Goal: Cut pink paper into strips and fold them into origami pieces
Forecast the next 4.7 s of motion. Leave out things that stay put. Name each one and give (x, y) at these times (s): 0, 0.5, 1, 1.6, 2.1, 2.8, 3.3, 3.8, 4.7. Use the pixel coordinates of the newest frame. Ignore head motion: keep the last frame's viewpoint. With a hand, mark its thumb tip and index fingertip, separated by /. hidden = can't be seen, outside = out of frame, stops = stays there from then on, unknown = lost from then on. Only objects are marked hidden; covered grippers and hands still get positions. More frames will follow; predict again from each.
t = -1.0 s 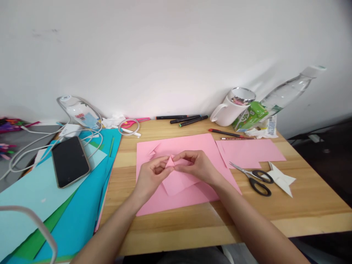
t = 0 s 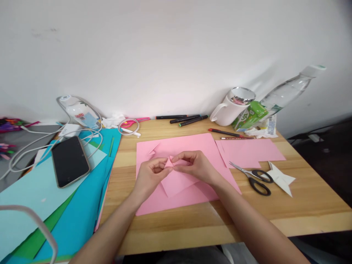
left hand: (175, 169)/(172, 162) (175, 169)/(173, 164) (175, 169)/(174, 164) (172, 164)/(172, 162) (172, 163)/(172, 162) (172, 164)/(172, 161) (172, 164)/(171, 163) (169, 160)/(169, 169) (176, 167)/(172, 172)

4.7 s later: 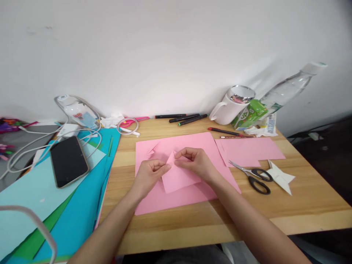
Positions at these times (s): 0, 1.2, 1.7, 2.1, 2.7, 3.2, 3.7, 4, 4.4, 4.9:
pink paper square with folded corners: (179, 175) (180, 176) (181, 178) (181, 178) (180, 175) (178, 186) (178, 187) (176, 183) (178, 178) (181, 169)
left hand: (175, 167)/(172, 171) (175, 167)/(170, 174) (174, 167)/(170, 175) (175, 168)/(168, 176) (174, 166)/(166, 177) (174, 171)/(164, 183) (174, 171)/(160, 180) (172, 168)/(161, 179) (169, 169)/(170, 177) (171, 162)/(171, 168)
right hand: (175, 162)/(177, 159) (176, 165)/(172, 158) (174, 163)/(174, 159) (175, 164)/(177, 161) (176, 162)/(176, 153) (176, 170)/(175, 171) (183, 165)/(182, 169) (181, 157)/(181, 162) (175, 164)/(189, 167) (180, 156)/(185, 159)

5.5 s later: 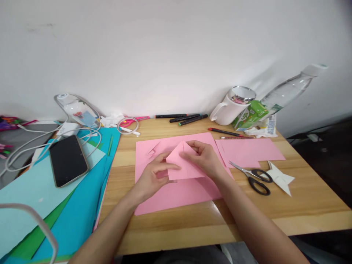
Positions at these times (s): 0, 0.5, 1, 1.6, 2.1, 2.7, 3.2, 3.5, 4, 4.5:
left hand: (176, 179)/(182, 169) (172, 171)/(179, 163) (178, 189)/(183, 184) (176, 171)/(164, 150) (179, 174)/(161, 144) (175, 168)/(170, 171) stops
right hand: (182, 154)/(180, 147) (177, 158)/(176, 151) (179, 158)/(177, 151) (175, 161)/(172, 157) (172, 167)/(179, 166) (177, 160)/(186, 163) (178, 161)/(186, 164) (178, 161)/(185, 164) (178, 162)/(186, 165) (177, 165)/(183, 165)

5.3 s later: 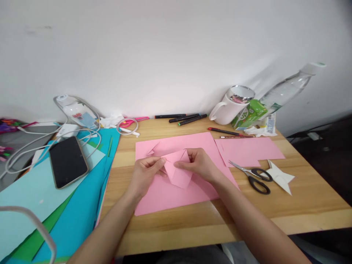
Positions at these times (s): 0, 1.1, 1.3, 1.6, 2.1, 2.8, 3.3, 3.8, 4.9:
left hand: (168, 161)/(169, 162) (169, 161)/(166, 168) (172, 163)/(170, 172) (174, 166)/(170, 175) (174, 166)/(167, 177) (173, 164)/(166, 177) (176, 169)/(168, 178) (176, 169)/(167, 180) (178, 168)/(169, 174)
right hand: (176, 164)/(184, 166) (175, 165)/(182, 166) (175, 164)/(179, 164) (175, 163)/(179, 165) (174, 165)/(177, 165) (175, 163)/(177, 164) (177, 156)/(185, 165) (176, 164)/(179, 164) (174, 162)/(178, 163)

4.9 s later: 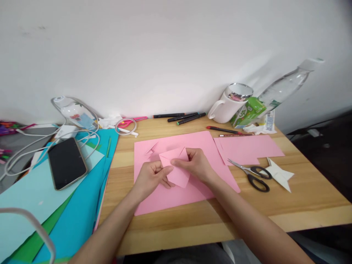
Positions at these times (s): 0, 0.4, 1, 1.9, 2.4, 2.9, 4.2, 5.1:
pink paper square with folded corners: (176, 166) (177, 164) (178, 162) (177, 165) (176, 167) (174, 171) (178, 164) (161, 151)
left hand: (177, 168)/(168, 174) (178, 172)/(170, 175) (174, 171)/(173, 168) (173, 168)/(168, 171) (175, 167)/(165, 175) (167, 161)/(160, 174) (171, 165)/(164, 178) (165, 158)/(165, 159)
right hand: (173, 162)/(176, 163) (175, 158)/(180, 161) (177, 155)/(184, 160) (175, 158)/(179, 161) (173, 159)/(179, 164) (170, 163)/(171, 164) (175, 157)/(181, 159) (171, 165)/(170, 165)

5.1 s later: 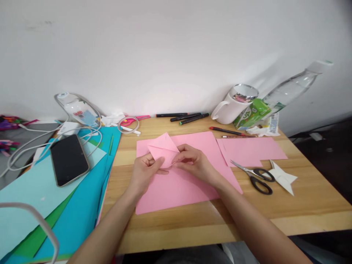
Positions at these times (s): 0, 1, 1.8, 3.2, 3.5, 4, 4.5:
pink paper square with folded corners: (164, 150) (168, 150) (171, 150) (169, 150) (169, 150) (171, 152) (167, 150)
left hand: (168, 157)/(168, 158) (175, 165)/(176, 164) (176, 167)/(179, 169) (176, 165)/(180, 169) (176, 165)/(179, 172) (178, 166)/(179, 172) (174, 164)/(175, 169)
right hand: (174, 164)/(173, 164) (174, 162)/(177, 154) (176, 159)/(179, 152) (178, 158)/(180, 143) (179, 158)/(182, 152) (177, 166)/(179, 160) (183, 157)/(183, 149)

